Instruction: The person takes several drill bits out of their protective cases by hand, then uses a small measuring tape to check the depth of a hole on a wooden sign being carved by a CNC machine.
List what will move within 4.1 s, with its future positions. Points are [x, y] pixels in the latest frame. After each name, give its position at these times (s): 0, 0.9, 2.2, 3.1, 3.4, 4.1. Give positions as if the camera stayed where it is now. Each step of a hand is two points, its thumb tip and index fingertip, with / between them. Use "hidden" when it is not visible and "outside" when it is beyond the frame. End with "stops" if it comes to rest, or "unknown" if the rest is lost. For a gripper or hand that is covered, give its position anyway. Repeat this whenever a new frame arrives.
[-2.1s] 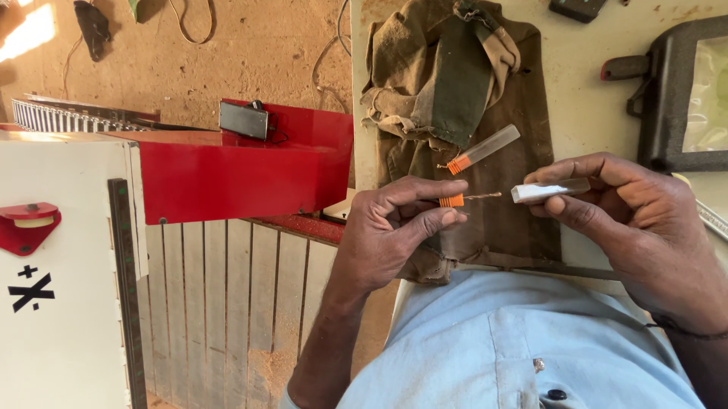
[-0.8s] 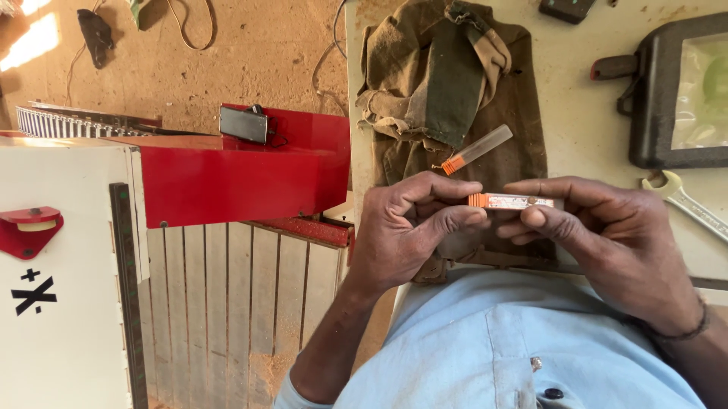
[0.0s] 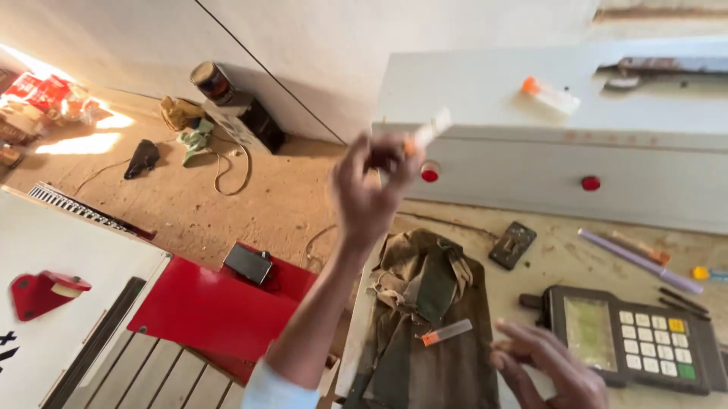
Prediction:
clear labelled plastic tube: [632, 245] [632, 245] [502, 384] [502, 384] [483, 391] [526, 395]
orange ribbed cap: [661, 258] [661, 258] [472, 373] [444, 379] [443, 375] [404, 348]
left hand: [417, 156]/[407, 149] [557, 123]/[540, 119] [466, 389]/[469, 358] [442, 390]/[446, 376] [442, 378]/[462, 369] [423, 353]/[430, 334]
right hand: [496, 356]/[500, 324] [662, 312]/[655, 304] [495, 390]/[489, 359] [499, 394]/[493, 368] [472, 392]/[475, 377] [503, 393]/[503, 375]

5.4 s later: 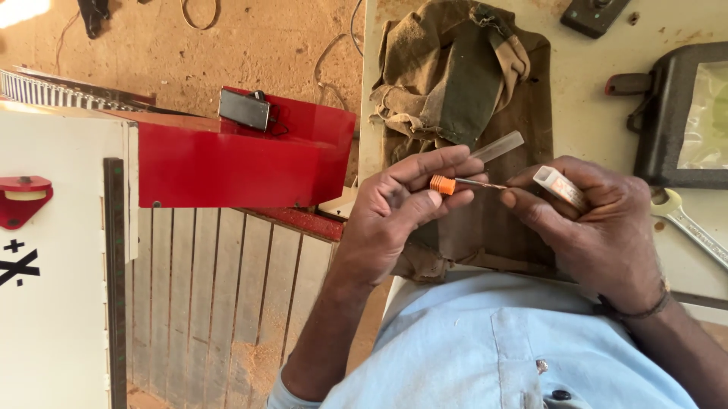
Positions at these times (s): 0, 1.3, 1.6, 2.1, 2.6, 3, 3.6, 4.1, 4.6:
clear labelled plastic tube: [561, 187] [559, 182] [561, 182] [576, 191] [590, 209] [582, 187] [571, 185] [572, 198] [599, 163]
orange ribbed cap: [442, 184] [445, 181] [444, 181] [450, 190] [460, 202] stops
thin metal drill bit: [480, 184] [484, 181] [485, 182] [499, 186] [525, 194] [505, 198] stops
plain clear plastic tube: [497, 147] [497, 147] [497, 147] [497, 147] [497, 147] [513, 175] [515, 202] [504, 213] [537, 163]
orange ribbed cap: [467, 164] [467, 164] [467, 164] [467, 164] [463, 167] [472, 184] [486, 204] [475, 216] [429, 186]
left hand: [439, 190]/[460, 152] [446, 194]/[453, 157] [445, 194]/[452, 157] [451, 208]/[457, 169] [461, 189]/[450, 160] [464, 195]/[461, 171] [477, 224]/[481, 197] [461, 227]/[463, 207] [426, 195]/[425, 173]
right hand: [514, 199]/[517, 190] [511, 199]/[513, 184] [512, 199]/[512, 181] [529, 200]/[536, 192] [550, 208]/[559, 199] [534, 206]/[549, 160] [534, 201]/[521, 213] [533, 213]/[520, 221] [565, 168]/[556, 172]

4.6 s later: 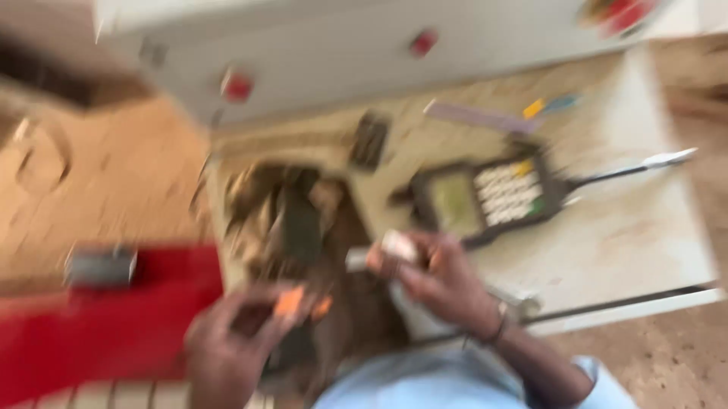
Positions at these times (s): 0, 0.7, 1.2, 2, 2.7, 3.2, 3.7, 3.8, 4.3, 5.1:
clear labelled plastic tube: [402, 248] [384, 254] [377, 275] [447, 246] [417, 293] [401, 312] [403, 318] [398, 314] [387, 276] [359, 321]
orange ribbed cap: [323, 306] [323, 306] [323, 306] [323, 306] [308, 308] [317, 321] [329, 326] [329, 325] [306, 307] [306, 307]
orange ribbed cap: [289, 302] [288, 281] [310, 286] [314, 281] stops
thin metal drill bit: hidden [307, 275] [328, 283] [383, 247] [354, 300] [349, 315] [352, 324] [351, 322] [327, 297] [327, 297]
left hand: [290, 311]/[284, 291] [287, 293]/[286, 274] [303, 300]/[307, 277] [310, 296]/[300, 272] [306, 323]/[304, 299] [316, 334]/[314, 309] [330, 339]/[329, 317] [329, 337]/[328, 316] [311, 308]/[292, 283] [349, 335]/[346, 310]
right hand: [382, 258]/[379, 261] [355, 262]/[361, 229] [347, 282]/[350, 276] [410, 250]/[413, 254] [381, 296]/[388, 291] [372, 316]/[383, 312] [373, 323]/[390, 324] [370, 320]/[386, 317] [402, 293]/[357, 274] [377, 317]/[364, 325]

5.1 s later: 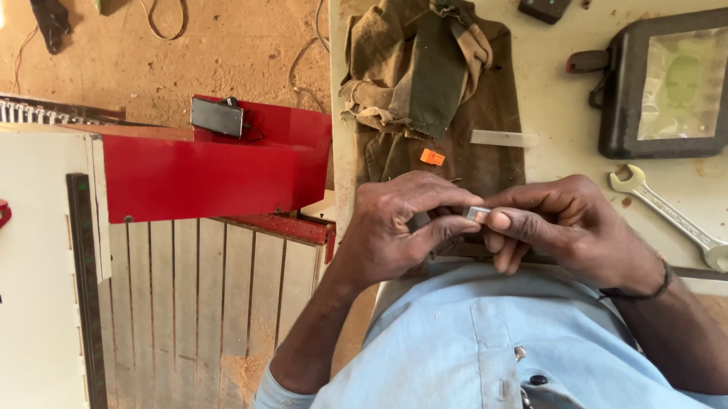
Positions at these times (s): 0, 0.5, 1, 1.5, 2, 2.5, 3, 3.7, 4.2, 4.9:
clear labelled plastic tube: [482, 216] [477, 220] [481, 221] [533, 184] [521, 227] [495, 223] [609, 185] [572, 222] [543, 241] [593, 182]
thin metal drill bit: [464, 186] [464, 186] [464, 186] [464, 186] [464, 186] [456, 186] [512, 160] [493, 143] [499, 156] [453, 143]
orange ribbed cap: [432, 157] [432, 157] [432, 157] [435, 159] [423, 152] [408, 161] [428, 167] [458, 176] [483, 185] [441, 172]
left hand: [472, 227]/[475, 199] [449, 218]/[456, 193] [448, 220]/[456, 194] [429, 178]/[429, 145] [420, 169]/[418, 145] [397, 175]/[405, 149] [475, 289]/[482, 264] [443, 186]/[454, 160] [474, 197]/[480, 170] [433, 185]/[437, 164]
right hand: [503, 218]/[480, 222] [511, 227]/[462, 205] [520, 230]/[465, 208] [548, 196]/[520, 175] [486, 237]/[520, 215] [482, 216]/[491, 200] [548, 173]/[544, 175] [515, 195]/[524, 177] [531, 246]/[526, 182] [576, 189]/[551, 158]

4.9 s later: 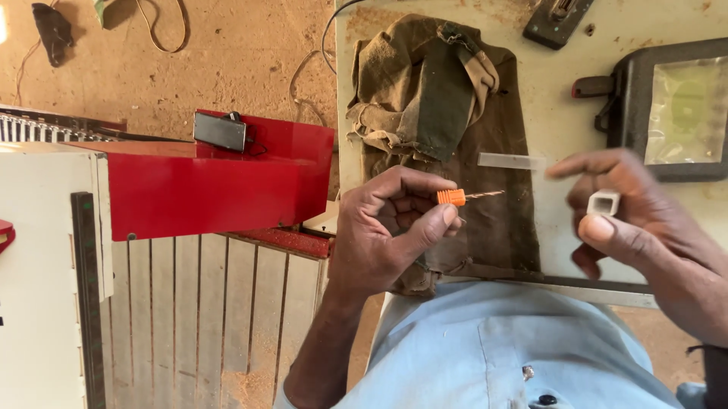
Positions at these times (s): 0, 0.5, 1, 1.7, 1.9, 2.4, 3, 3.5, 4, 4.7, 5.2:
clear labelled plastic tube: [603, 206] [544, 214] [541, 218] [559, 184] outside outside hidden hidden hidden hidden hidden
thin metal drill bit: [482, 194] [509, 216] hidden hidden hidden hidden hidden hidden hidden hidden hidden
orange ribbed cap: [452, 197] [485, 215] [493, 219] [500, 181] outside outside hidden hidden hidden hidden hidden
blue labelled plastic tube: hidden hidden hidden hidden outside outside outside [641, 156] [513, 218] [555, 197] [512, 211]
yellow cap: hidden hidden hidden hidden outside outside outside [597, 145] [474, 215] [433, 199] [432, 194]
left hand: [445, 211]/[448, 189] [479, 228]/[483, 202] [484, 235]/[493, 205] [493, 190]/[501, 159] outside outside outside [521, 199]/[522, 148] [475, 226]/[483, 206] [433, 206]/[443, 190] [418, 201]/[438, 182]
right hand: [588, 214]/[560, 181] [515, 235]/[525, 199] [531, 237]/[530, 204] [563, 196]/[576, 145] [625, 150]/[671, 78] [603, 176]/[623, 140] outside [676, 173]/[679, 145] [522, 233]/[512, 211] [573, 207]/[558, 196] [538, 216]/[500, 208]

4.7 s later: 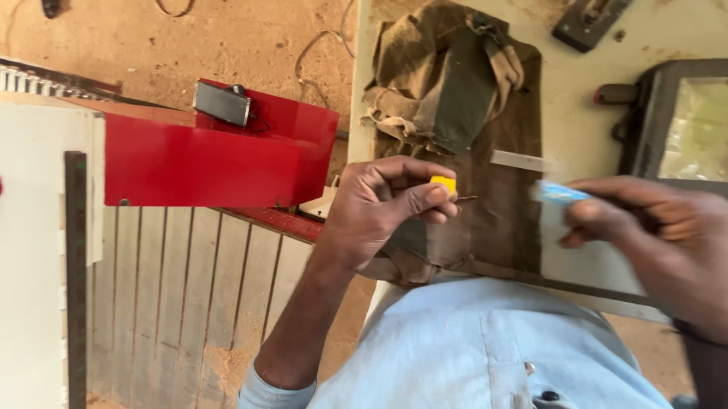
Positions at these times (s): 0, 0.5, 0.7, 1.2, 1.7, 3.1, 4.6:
blue labelled plastic tube: [564, 195] [521, 206] [509, 194] [485, 202] [482, 199] [486, 294] outside
yellow cap: [444, 185] [443, 181] [436, 179] [426, 191] [423, 192] [421, 303] outside
left hand: [444, 192]/[454, 177] [429, 185]/[450, 169] [420, 180]/[445, 168] [460, 200]/[468, 172] [455, 204]/[463, 175] [461, 312]/[453, 280] outside
right hand: [583, 207]/[567, 195] [546, 213]/[508, 202] [543, 210]/[503, 192] [519, 216]/[483, 193] [518, 213]/[487, 187] [606, 408]/[567, 348] outside

